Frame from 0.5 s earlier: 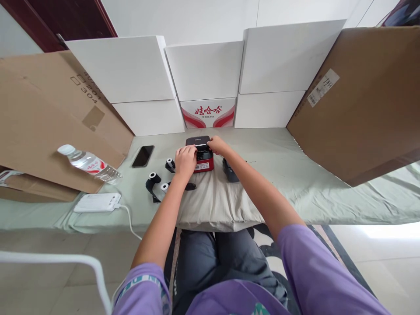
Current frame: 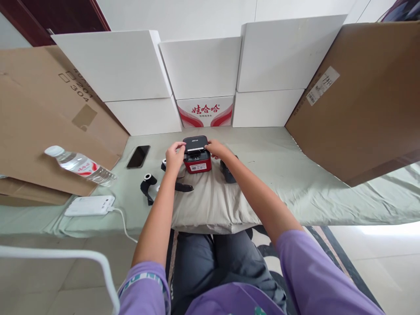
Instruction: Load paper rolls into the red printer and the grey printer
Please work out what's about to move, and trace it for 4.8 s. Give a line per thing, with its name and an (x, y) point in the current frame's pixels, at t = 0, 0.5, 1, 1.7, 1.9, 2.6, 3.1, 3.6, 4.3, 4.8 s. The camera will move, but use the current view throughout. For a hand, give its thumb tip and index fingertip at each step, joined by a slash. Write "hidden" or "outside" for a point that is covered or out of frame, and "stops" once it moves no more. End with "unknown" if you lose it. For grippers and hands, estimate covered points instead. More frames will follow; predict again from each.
small grey printer: (228, 172) (228, 172) (228, 172) (228, 172) (228, 172) (229, 163) (230, 163) (230, 165) (231, 165) (234, 162)
left hand: (183, 147)/(187, 146) (186, 151)/(184, 146) (185, 152)/(185, 145) (185, 151)/(186, 144) (181, 149)/(181, 141) (220, 175)/(221, 166) (220, 177)/(220, 172) (216, 179)/(219, 172) (218, 176)/(220, 169) (221, 164)/(222, 152)
right hand: (205, 148)/(205, 147) (206, 148)/(202, 148) (204, 149)/(201, 148) (236, 139)/(232, 138) (234, 146)/(233, 147) (234, 147)/(233, 150) (236, 146)/(234, 149) stops

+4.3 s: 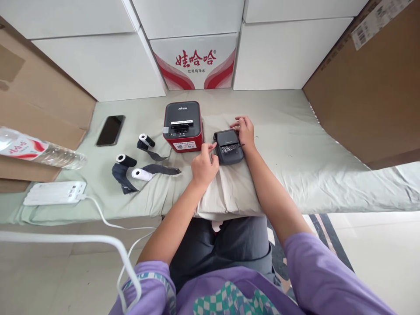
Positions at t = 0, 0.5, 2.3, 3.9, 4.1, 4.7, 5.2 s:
white paper roll with dark tail: (142, 175) (142, 175) (142, 175) (142, 175) (142, 175) (136, 173) (176, 150)
black paper roll with streaked tail: hidden hidden (234, 139) hidden (101, 168) stops
left hand: (212, 156)/(214, 148) (215, 141)/(217, 125) (230, 138)/(232, 130) unknown

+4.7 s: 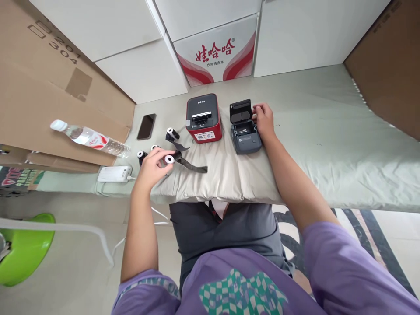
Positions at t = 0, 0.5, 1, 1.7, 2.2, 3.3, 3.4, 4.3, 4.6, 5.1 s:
white paper roll with dark tail: (166, 160) (196, 139) (248, 121) (248, 129) (246, 129) hidden hidden hidden hidden hidden
left hand: (173, 163)/(176, 154) (218, 134)/(221, 114) (244, 123)/(250, 117) (242, 129)/(247, 132) (236, 118)/(237, 111) (241, 125)/(237, 116) (242, 127)/(238, 115) (229, 126)/(237, 117) (186, 119)/(183, 102) (188, 126)/(182, 102)
right hand: (256, 101)/(252, 108) (256, 101)/(251, 109) (256, 101)/(253, 109) (253, 101)/(247, 109) (253, 103)/(247, 113) (252, 131)/(251, 123) (252, 131)/(251, 123) (248, 94)/(247, 101) (218, 104)/(215, 107) (219, 118)/(220, 112)

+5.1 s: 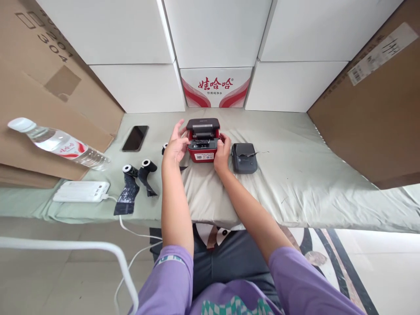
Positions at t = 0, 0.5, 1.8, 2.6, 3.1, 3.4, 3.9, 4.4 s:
black paper roll: (165, 149) (165, 149) (165, 149) (168, 123) (195, 113) (208, 129) (202, 134) (204, 135)
left hand: (188, 143)/(184, 120) (192, 135)/(197, 129) (161, 141)/(156, 136) (169, 127)/(167, 125) (192, 116)/(196, 120) (208, 132)/(206, 126) (201, 134)/(201, 130) (201, 120)/(201, 124)

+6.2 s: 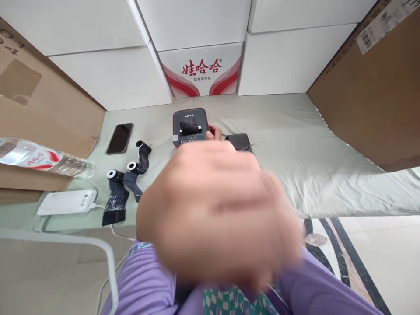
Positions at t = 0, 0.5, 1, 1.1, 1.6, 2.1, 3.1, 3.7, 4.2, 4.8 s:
small grey printer: (240, 143) (240, 143) (240, 143) (240, 143) (236, 152) stops
left hand: (261, 184)/(244, 188) (285, 224)/(266, 238) unknown

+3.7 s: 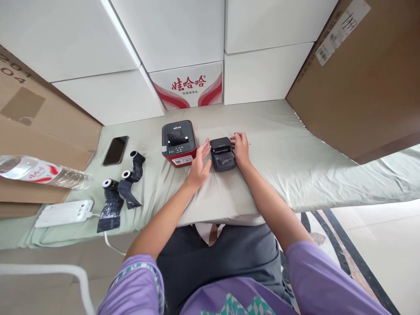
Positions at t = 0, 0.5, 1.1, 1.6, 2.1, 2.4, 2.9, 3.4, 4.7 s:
white paper roll with dark tail: hidden hidden hidden (222, 149) (222, 149) (222, 149) (222, 148) (222, 146) (141, 133)
left hand: (211, 158)/(209, 142) (215, 156)/(225, 138) (211, 153)/(222, 136) (209, 139)/(209, 134) (214, 142)/(210, 148) (213, 136)/(211, 143) (218, 150)/(218, 148) (218, 151)/(216, 146) (145, 138)/(143, 126)

